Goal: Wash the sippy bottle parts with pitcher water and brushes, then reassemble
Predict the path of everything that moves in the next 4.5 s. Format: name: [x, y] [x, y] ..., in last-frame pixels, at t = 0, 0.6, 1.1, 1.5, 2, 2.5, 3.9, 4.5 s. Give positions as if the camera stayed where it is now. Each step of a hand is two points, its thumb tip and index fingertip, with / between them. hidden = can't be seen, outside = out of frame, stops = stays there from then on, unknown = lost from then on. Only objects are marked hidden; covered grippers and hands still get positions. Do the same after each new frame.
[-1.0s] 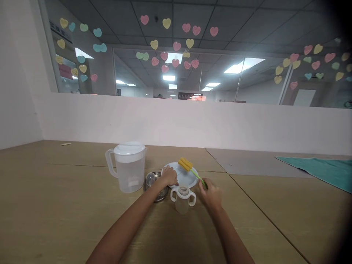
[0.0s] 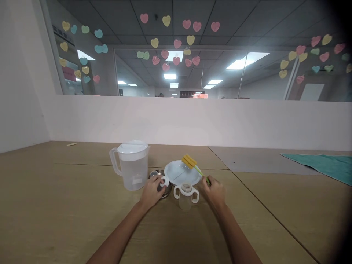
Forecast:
yellow sponge brush with green handle: [196, 169] [195, 169] [195, 169] [194, 170] [194, 170] [194, 170] [188, 176] [188, 181]
clear sippy bottle with white handles: [186, 197] [186, 197] [186, 197] [186, 197] [186, 197] [186, 197] [158, 173] [170, 178]
white screw collar ring: [164, 181] [164, 185] [164, 186] [165, 186] [165, 187] stops
left hand: [164, 185]/[164, 184] [165, 188]/[162, 183] [167, 188]/[167, 182] [168, 187]/[167, 182] [167, 189]/[166, 184] [164, 184]/[164, 182] [158, 176]/[161, 167] [165, 182]/[176, 176]
right hand: [204, 177]/[207, 184] [203, 178]/[206, 184] [203, 177]/[206, 184] [203, 177]/[206, 184] [203, 178]/[206, 184] [203, 177]/[206, 184] [197, 179]/[197, 186] [197, 180]/[197, 187]

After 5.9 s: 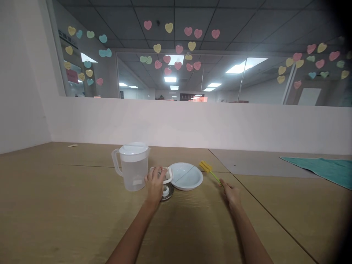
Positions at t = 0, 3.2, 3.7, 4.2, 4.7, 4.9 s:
yellow sponge brush with green handle: [213, 175] [209, 186] stops
clear sippy bottle with white handles: [162, 176] hidden [186, 198] stops
thin wire straw brush: [186, 173] [186, 173] [186, 173] [186, 173] [179, 180] [180, 182]
clear nipple with straw: hidden [159, 182] [159, 182] [160, 179] [161, 177] [163, 170]

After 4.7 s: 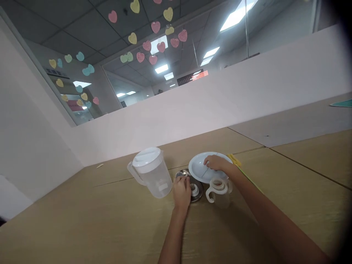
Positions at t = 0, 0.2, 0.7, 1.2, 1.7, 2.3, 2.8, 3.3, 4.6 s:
thin wire straw brush: [205, 172] [206, 173] [196, 131] [199, 130] [195, 136] [196, 135] [197, 137] [206, 139] hidden
clear nipple with straw: [184, 175] [184, 167] [191, 163] [196, 153] [198, 157] [196, 154] [197, 154] [195, 155] hidden
left hand: [187, 177]/[190, 179] [184, 174]/[188, 171] [193, 168]/[195, 169] [198, 155]/[191, 155] [199, 156]/[198, 154] [199, 156]/[199, 154] [199, 156]/[198, 154] [200, 157]/[198, 153] [205, 156]/[209, 156]
right hand: [208, 165]/[205, 165] [211, 168]/[208, 170] [200, 145]/[197, 138] [197, 143]/[197, 141] [197, 147]/[195, 146] [197, 146]/[196, 146] [198, 148]/[197, 149] [200, 150]/[200, 152] [192, 143]/[193, 147]

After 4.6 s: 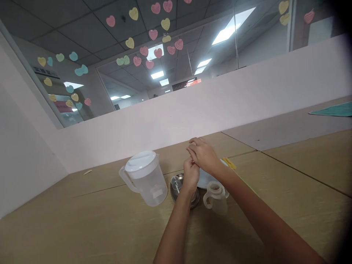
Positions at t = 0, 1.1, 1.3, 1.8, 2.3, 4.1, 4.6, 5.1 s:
thin wire straw brush: hidden [212, 143] [212, 149] [207, 162] hidden hidden hidden hidden
clear nipple with straw: hidden [205, 168] [204, 174] [189, 156] [212, 169] [215, 187] stops
left hand: [202, 159]/[206, 160] [203, 169]/[204, 167] [203, 173]/[205, 173] [193, 157]/[195, 156] [211, 164]/[216, 166] unknown
right hand: [189, 147]/[190, 151] [213, 127]/[210, 133] [210, 136]/[210, 142] [214, 153]/[217, 157] [202, 153]/[197, 146] [203, 182]/[204, 170] [203, 181]/[204, 168] [205, 180]/[203, 166]

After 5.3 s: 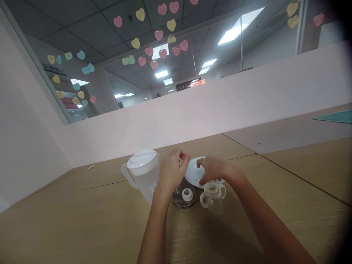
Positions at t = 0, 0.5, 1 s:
white screw collar ring: [188, 194] [188, 195] [186, 167]
left hand: [189, 158]/[187, 162] [190, 195]/[186, 186] [184, 167]/[182, 167]
right hand: [203, 185]/[198, 167] [204, 189]/[196, 168] [192, 181]/[185, 165]

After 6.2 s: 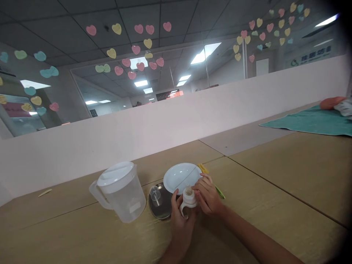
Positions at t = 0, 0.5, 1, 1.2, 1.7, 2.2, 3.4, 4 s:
clear dome bottle cap: [156, 194] [156, 194] [156, 194] [156, 194] [156, 194] [156, 194] [187, 197] [189, 191]
left hand: [194, 208]/[177, 191] [194, 209]/[184, 194] [194, 208]/[185, 194] [193, 211]/[183, 192] [194, 214]/[189, 191] [193, 212]/[183, 191] [185, 222]/[190, 221] [189, 215]/[180, 193]
right hand: [197, 194]/[192, 193] [195, 206]/[189, 206] [189, 199]/[186, 188] [186, 200]/[184, 184] [185, 198]/[189, 193] [186, 199]/[190, 179] [195, 210]/[191, 215] [193, 196]/[190, 180]

